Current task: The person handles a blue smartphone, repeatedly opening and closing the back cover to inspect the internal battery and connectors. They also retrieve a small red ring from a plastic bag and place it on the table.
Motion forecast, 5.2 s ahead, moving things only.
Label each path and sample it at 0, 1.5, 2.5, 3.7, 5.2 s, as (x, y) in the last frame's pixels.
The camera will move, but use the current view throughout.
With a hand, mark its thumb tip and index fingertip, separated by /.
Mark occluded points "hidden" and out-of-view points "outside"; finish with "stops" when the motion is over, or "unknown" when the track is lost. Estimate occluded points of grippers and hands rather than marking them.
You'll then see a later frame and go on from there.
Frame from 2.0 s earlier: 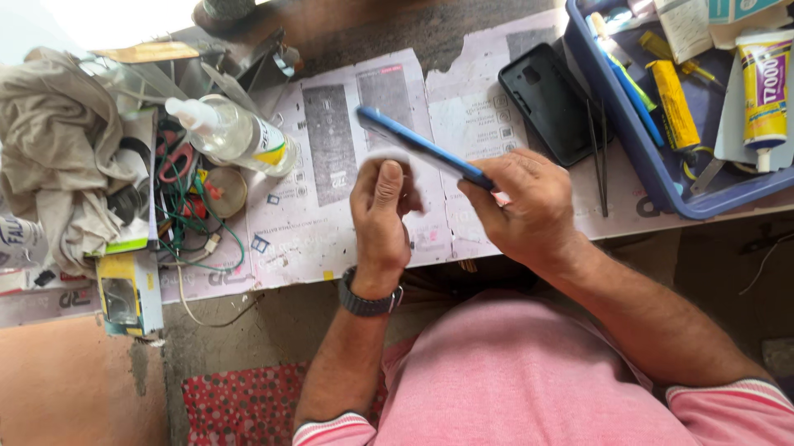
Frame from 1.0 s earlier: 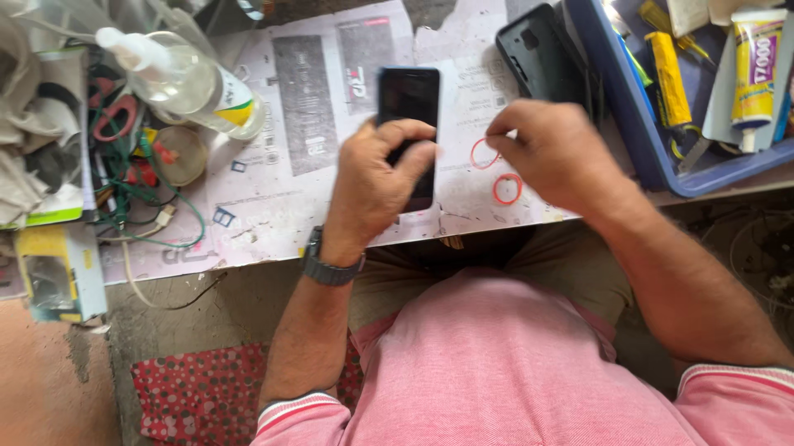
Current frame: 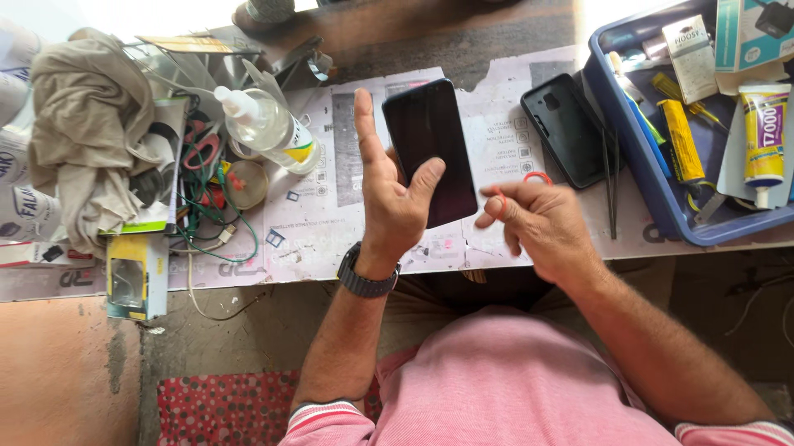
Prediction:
blue smartphone: (431, 151) (476, 182) (481, 196) (504, 144) (467, 169)
red rubber band: (500, 203) hidden (512, 201) (538, 157) (477, 176)
left hand: (439, 166)/(412, 123) (482, 189)/(477, 162) (489, 206)/(494, 182) (511, 241)/(499, 201) (474, 165)/(473, 141)
right hand: (495, 195)/(482, 191) (497, 198)/(509, 189) (480, 213)/(492, 173) (535, 164)/(522, 158) (481, 188)/(487, 168)

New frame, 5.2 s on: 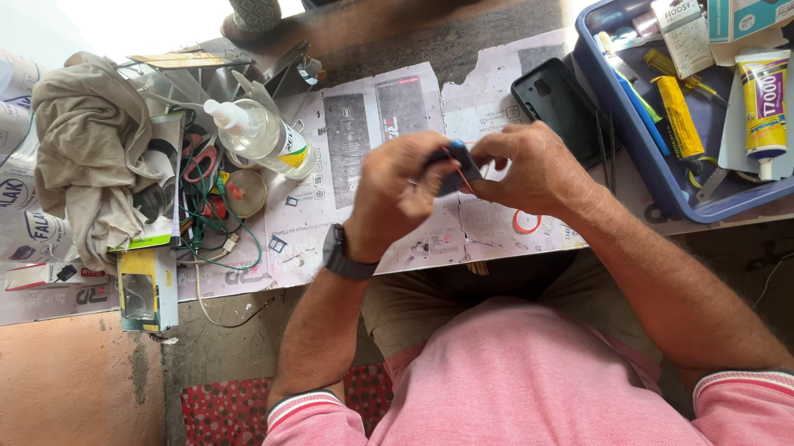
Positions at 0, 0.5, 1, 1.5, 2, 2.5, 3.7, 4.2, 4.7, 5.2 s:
blue smartphone: (449, 166) (413, 148) (434, 140) (465, 138) (416, 125) (376, 105) (372, 104) (380, 112) (385, 109) (376, 96)
red rubber band: (460, 172) (423, 139) (447, 133) (480, 132) (451, 137) (462, 207) (479, 223) (488, 230) (492, 229) (480, 211)
left hand: (453, 162)/(447, 138) (375, 98)/(352, 71) (392, 88)/(376, 66) (444, 104)/(433, 86) (400, 87)/(370, 70) (348, 64)/(328, 51) (337, 66)/(321, 51) (336, 84)/(315, 54) (344, 80)/(314, 55) (320, 69)/(297, 38)
right hand: (467, 183)/(472, 163) (497, 244)/(537, 243) (492, 213)/(500, 194) (504, 190)/(500, 188) (487, 228)/(496, 221) (487, 293)/(502, 276) (569, 314)/(554, 291) (668, 281)/(574, 221) (661, 308)/(585, 273) (677, 297)/(591, 247)

